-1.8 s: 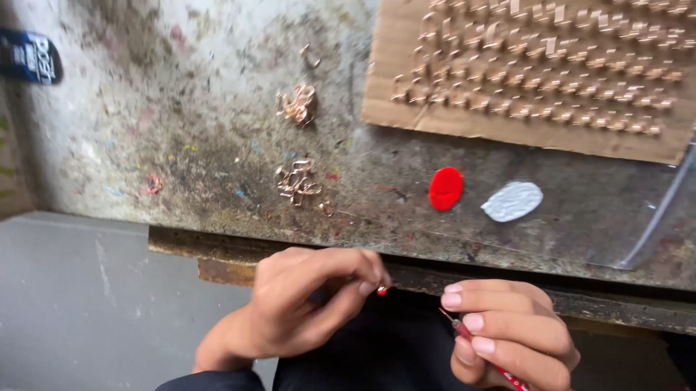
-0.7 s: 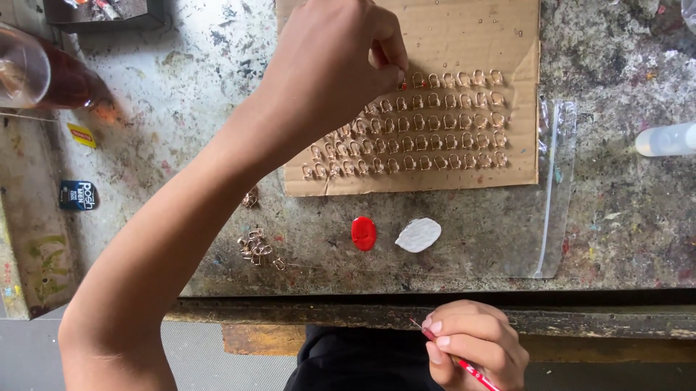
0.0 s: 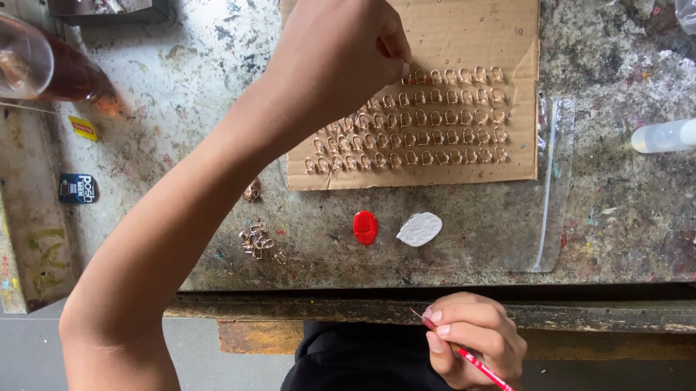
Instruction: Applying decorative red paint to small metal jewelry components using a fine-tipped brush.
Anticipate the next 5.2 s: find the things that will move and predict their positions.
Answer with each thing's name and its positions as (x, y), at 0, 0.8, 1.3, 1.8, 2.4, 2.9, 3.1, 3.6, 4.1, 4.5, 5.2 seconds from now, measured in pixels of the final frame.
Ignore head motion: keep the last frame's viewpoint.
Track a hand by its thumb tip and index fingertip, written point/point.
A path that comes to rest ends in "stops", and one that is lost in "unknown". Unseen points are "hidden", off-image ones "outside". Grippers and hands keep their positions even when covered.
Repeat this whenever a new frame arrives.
red fine-tipped brush: (463, 352) (459, 339) (425, 321) (399, 281) (397, 280) (396, 279) (396, 278) (395, 279) (392, 312) (376, 313) (371, 313)
rose-gold earring clip: (281, 257) (285, 259) (316, 301) (350, 308) (343, 303) (345, 302) (344, 302) (345, 299) (341, 284) (343, 287) (343, 291)
left hand: (392, 62)/(400, 65) (273, 268)/(270, 256) (287, 312)/(302, 310) (332, 315)/(335, 310) (326, 297)/(322, 295) (326, 296)/(323, 294) (327, 296)/(322, 293) (328, 294)/(320, 294) (318, 281)/(315, 276) stops
right hand: (434, 333)/(442, 330) (434, 323)/(458, 324) (401, 300)/(410, 295) (378, 253)/(386, 265) (377, 252)/(384, 264) (378, 254)/(385, 266) (379, 254)/(386, 266) (375, 261)/(384, 270) (372, 309)/(378, 306) (349, 298)/(361, 295) (347, 301)/(358, 296)

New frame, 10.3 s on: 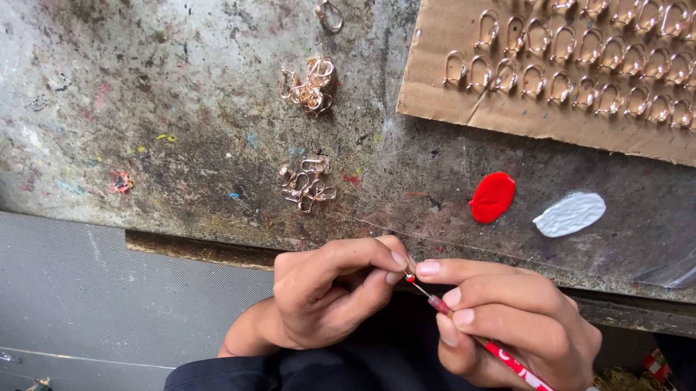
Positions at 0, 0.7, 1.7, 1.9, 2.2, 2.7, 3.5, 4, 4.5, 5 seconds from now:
red fine-tipped brush: (482, 340) (554, 301) (479, 340) (479, 341) (477, 339) stops
right hand: (439, 316)/(464, 317) (521, 250)/(542, 268) (428, 309)/(458, 312) stops

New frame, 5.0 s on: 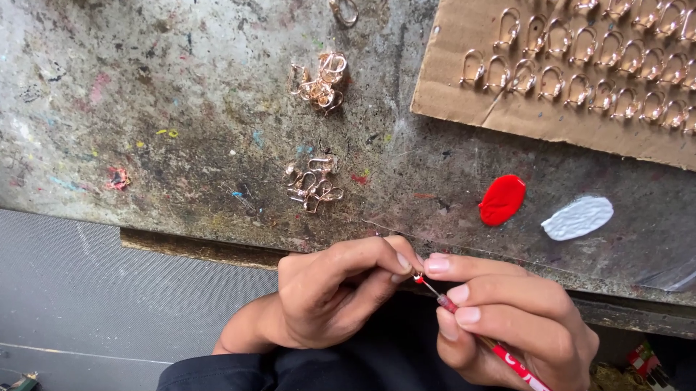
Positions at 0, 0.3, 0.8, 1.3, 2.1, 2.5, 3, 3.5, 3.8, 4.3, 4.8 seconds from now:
red fine-tipped brush: (486, 340) (483, 341) (484, 338) (482, 337) (482, 341) (482, 343) (483, 342) (493, 360) outside outside outside
rose-gold earring clip: (418, 277) (419, 277) (420, 274) (420, 274) (416, 276) (416, 277) (416, 279) (420, 281) (429, 284) (560, 149) outside
left hand: (391, 275)/(397, 263) (395, 275)/(399, 260) (394, 275)/(397, 260) (398, 275)/(397, 260) (394, 274)/(394, 262) (394, 275)/(394, 260) (394, 275)/(394, 260) (397, 276)/(404, 266) (409, 281)/(419, 275) (631, 315)/(639, 300) outside
right hand: (441, 314)/(472, 313) (439, 315)/(469, 316) (442, 312)/(468, 315) (442, 310)/(467, 313) (442, 313)/(468, 316) (440, 315)/(470, 316) (440, 316)/(470, 315) (459, 343)/(489, 343) (541, 377)/(565, 379) (557, 364)/(574, 364) (570, 364)/(584, 367)

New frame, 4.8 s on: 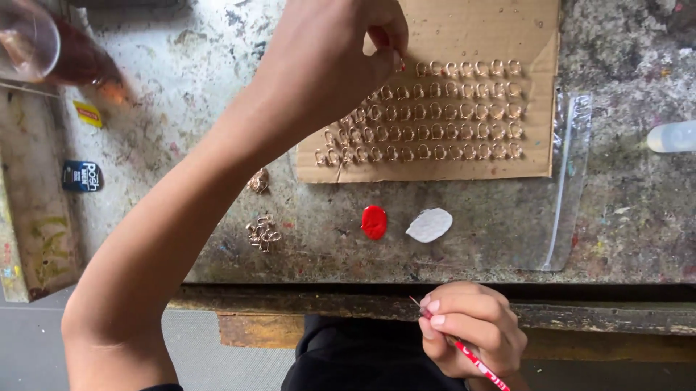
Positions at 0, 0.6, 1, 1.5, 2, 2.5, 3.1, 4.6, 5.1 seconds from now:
red fine-tipped brush: (461, 346) (461, 345) (463, 346) (468, 339) (456, 333) (448, 334) (413, 279) (416, 274) (387, 316)
rose-gold earring clip: hidden hidden hidden hidden hidden hidden (346, 310) (334, 286) (326, 276)
left hand: (382, 58)/(394, 59) (392, 59)/(406, 61) (383, 59)/(412, 61) (296, 186)/(292, 162) (237, 245)/(250, 239) (259, 238)/(251, 225) (341, 311)/(341, 306) (327, 285)/(322, 282) (317, 278)/(315, 269)
right hand: (426, 318)/(437, 319) (428, 317)/(439, 319) (429, 319)/(440, 320) (435, 307)/(451, 322) (429, 309)/(442, 313) (420, 310)/(433, 312) (392, 250)/(402, 263) (401, 260)/(415, 268) (354, 303)/(363, 304)

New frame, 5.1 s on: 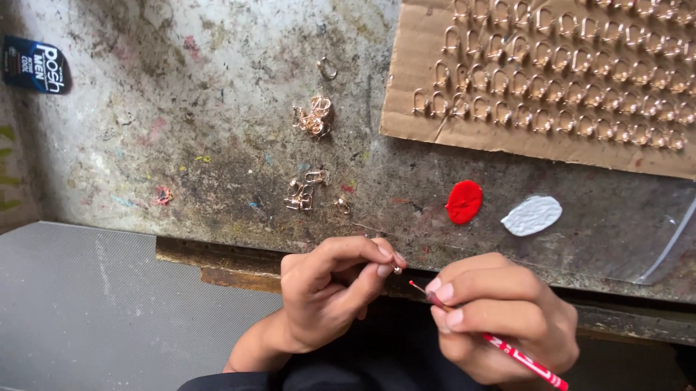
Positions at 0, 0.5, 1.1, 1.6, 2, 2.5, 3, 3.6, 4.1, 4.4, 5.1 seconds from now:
red fine-tipped brush: (488, 337) (465, 326) (459, 324) (457, 323) (457, 323) (456, 322) (456, 320) (451, 323) (452, 324) (451, 321) (447, 321)
right hand: (433, 308)/(454, 316) (419, 297)/(434, 297) (416, 298)/(434, 299) (414, 300)/(432, 299) (414, 299)/(432, 298) (415, 300)/(433, 296) (414, 301)/(434, 296) (411, 303)/(430, 301) (413, 304)/(432, 302) (411, 304)/(433, 300) (409, 301)/(426, 301)

